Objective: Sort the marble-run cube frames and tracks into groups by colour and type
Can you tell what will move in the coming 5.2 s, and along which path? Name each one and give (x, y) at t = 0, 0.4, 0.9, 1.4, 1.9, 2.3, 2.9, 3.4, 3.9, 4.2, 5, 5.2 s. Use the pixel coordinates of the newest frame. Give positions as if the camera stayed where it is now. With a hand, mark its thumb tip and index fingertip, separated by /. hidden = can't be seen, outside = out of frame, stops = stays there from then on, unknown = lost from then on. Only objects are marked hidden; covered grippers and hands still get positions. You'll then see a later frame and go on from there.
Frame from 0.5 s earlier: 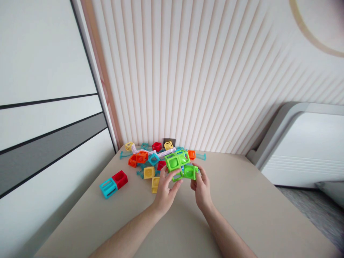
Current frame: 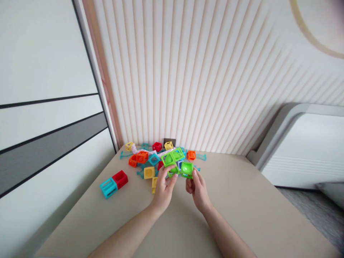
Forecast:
green multi-cube frame assembly: (173, 159) (174, 160) (169, 158) (179, 165) (180, 165) (180, 167) (177, 172) stops
single green cube frame: (187, 170) (189, 168) (192, 169) (189, 175) (189, 175) (188, 177) (185, 182) (184, 184) (183, 184) (184, 183) stops
left hand: (176, 173)/(176, 166) (177, 176)/(178, 169) (172, 174)/(174, 167) (178, 179)/(181, 173) (179, 178)/(180, 173) (176, 177)/(173, 163) (181, 176)/(171, 163) (179, 175)/(170, 162) (173, 170)/(171, 163) (177, 173)/(170, 162) (171, 168)/(171, 162) (171, 169)/(172, 161)
right hand: (193, 169)/(189, 175) (191, 170)/(188, 176) (196, 168)/(194, 177) (190, 171)/(188, 175) (191, 171)/(192, 164) (187, 172)/(186, 164) (188, 175)/(183, 165) (188, 175)/(183, 167) (188, 174)/(181, 174) (188, 174)/(181, 176) (190, 173)/(183, 180) (192, 172)/(183, 176)

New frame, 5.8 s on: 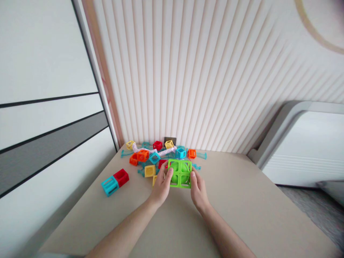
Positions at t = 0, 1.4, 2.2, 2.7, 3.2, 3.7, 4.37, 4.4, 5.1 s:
green multi-cube frame assembly: (179, 171) (184, 180) (179, 174) (177, 172) (178, 174) (178, 174) (181, 170) stops
single green cube frame: (185, 181) (192, 190) hidden hidden hidden hidden hidden hidden hidden
left hand: (171, 167)/(172, 161) (187, 198)/(174, 164) (180, 181)/(170, 161) (173, 179)/(175, 162) (172, 183)/(177, 162) (170, 184)/(177, 162) (173, 180)/(179, 164) stops
right hand: (191, 171)/(184, 164) (198, 178)/(192, 165) (192, 174)/(193, 163) (182, 179)/(183, 166) (181, 183)/(179, 168) (181, 182)/(177, 169) (183, 178)/(181, 168) (183, 178)/(181, 167) (186, 176)/(181, 167)

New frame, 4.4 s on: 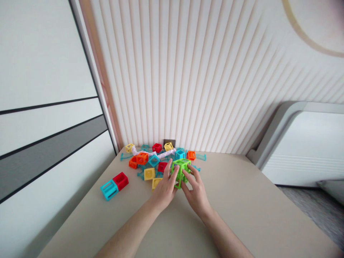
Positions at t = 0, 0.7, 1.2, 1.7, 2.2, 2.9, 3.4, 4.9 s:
green multi-cube frame assembly: (180, 172) (181, 171) (183, 172) (184, 173) (184, 174) (205, 162) (233, 159) (220, 164)
left hand: (173, 182)/(178, 166) (173, 180)/(181, 168) (171, 182)/(181, 169) (171, 182)/(181, 171) (177, 182)/(181, 169) (181, 186)/(180, 170) (183, 190)/(185, 175) (181, 189)/(187, 177)
right hand: (182, 180)/(180, 170) (186, 178)/(181, 169) (189, 178)/(182, 171) (188, 177)/(183, 172) (189, 176)/(185, 172) (211, 163)/(210, 161) (238, 160)/(238, 158) (224, 169)/(221, 167)

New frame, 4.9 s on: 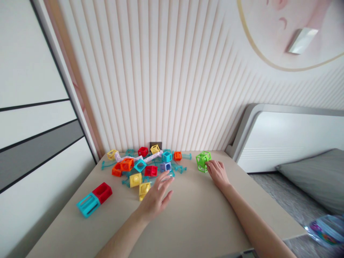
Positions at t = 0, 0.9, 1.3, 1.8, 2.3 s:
green multi-cube frame assembly: (203, 161) (206, 156) (214, 148) (214, 146) (217, 146)
left hand: (169, 190)/(174, 178) (170, 194)/(177, 182) (171, 198)/(181, 186) (172, 201)/(183, 190) (157, 181)/(165, 173)
right hand: (207, 165)/(205, 163) (203, 158)/(206, 152) (212, 150)/(215, 146) (212, 148)/(216, 143) (178, 162)/(177, 154)

